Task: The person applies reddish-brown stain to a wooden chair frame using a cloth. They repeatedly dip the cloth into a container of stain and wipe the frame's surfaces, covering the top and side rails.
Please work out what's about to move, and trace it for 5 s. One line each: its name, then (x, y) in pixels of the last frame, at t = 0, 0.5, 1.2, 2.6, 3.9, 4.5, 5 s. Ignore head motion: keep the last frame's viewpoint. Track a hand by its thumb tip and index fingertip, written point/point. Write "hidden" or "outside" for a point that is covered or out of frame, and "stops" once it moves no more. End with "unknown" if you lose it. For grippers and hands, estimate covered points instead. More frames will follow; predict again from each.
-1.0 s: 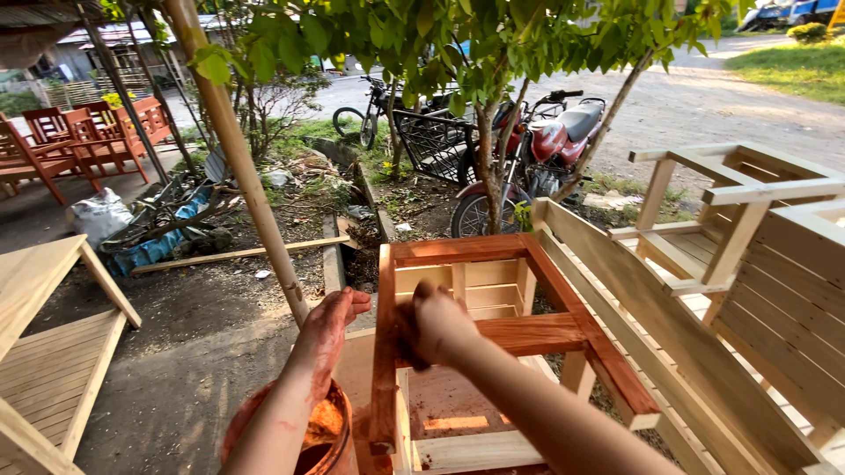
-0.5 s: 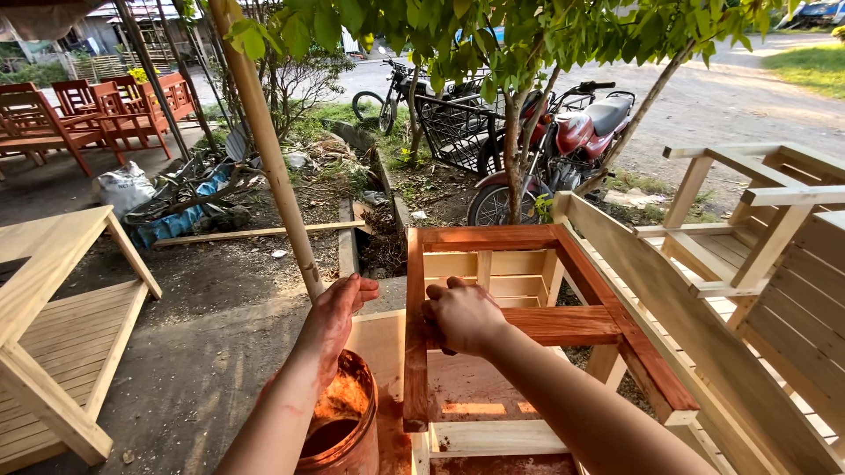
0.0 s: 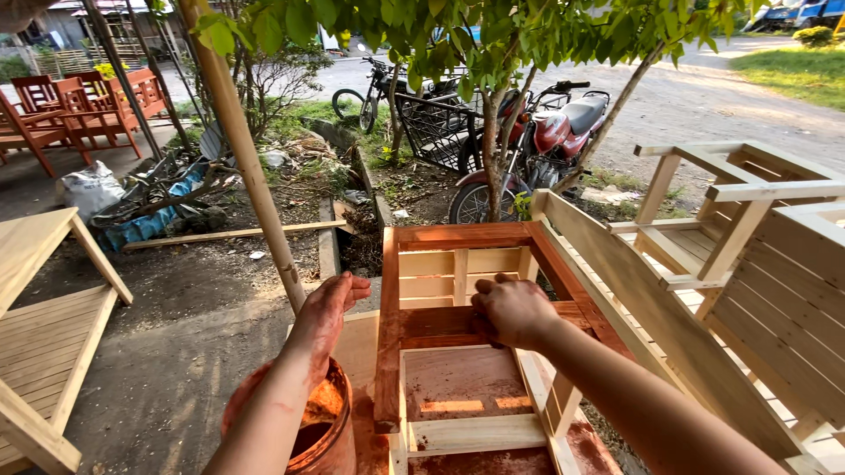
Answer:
stain-soaked dark brown cloth: (483, 325) (563, 318) (401, 311) (592, 301) (539, 283) (612, 353) (552, 419)
left hand: (347, 276)/(366, 284) (367, 270)/(385, 279) (342, 275)/(363, 282) (359, 271)/(372, 279) (295, 331)/(310, 330) (367, 329)/(377, 331) (509, 374)/(511, 368)
right hand: (471, 321)/(488, 315) (549, 314)/(569, 310) (401, 300)/(384, 297) (583, 289)/(595, 292) (538, 281)/(533, 276) (604, 361)/(588, 348) (559, 411)/(544, 383)

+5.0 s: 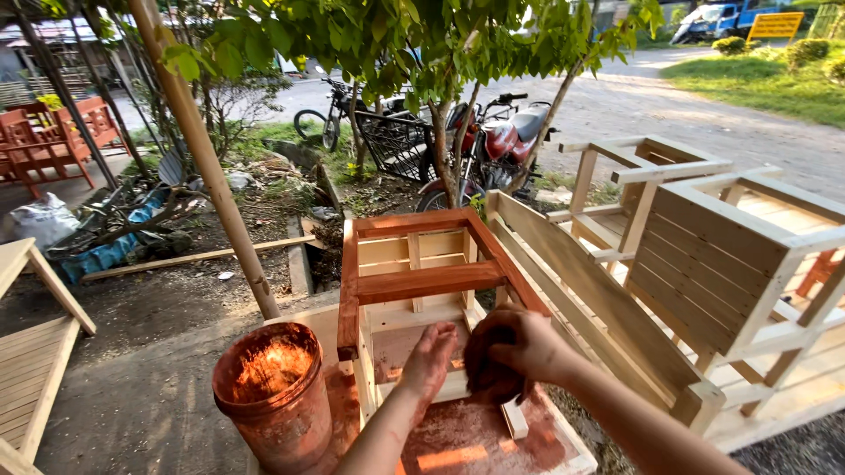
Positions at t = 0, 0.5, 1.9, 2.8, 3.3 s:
stain-soaked dark brown cloth: (490, 362) (469, 370) (501, 374) (484, 353) (492, 345)
left hand: (455, 332)/(460, 330) (469, 350)/(458, 338) (506, 279)/(522, 286) (481, 272)/(482, 292) (487, 275)/(481, 295)
right hand: (495, 354)/(483, 334) (472, 341)/(450, 321) (550, 296)/(522, 325) (550, 289)/(517, 323) (548, 285)/(517, 319)

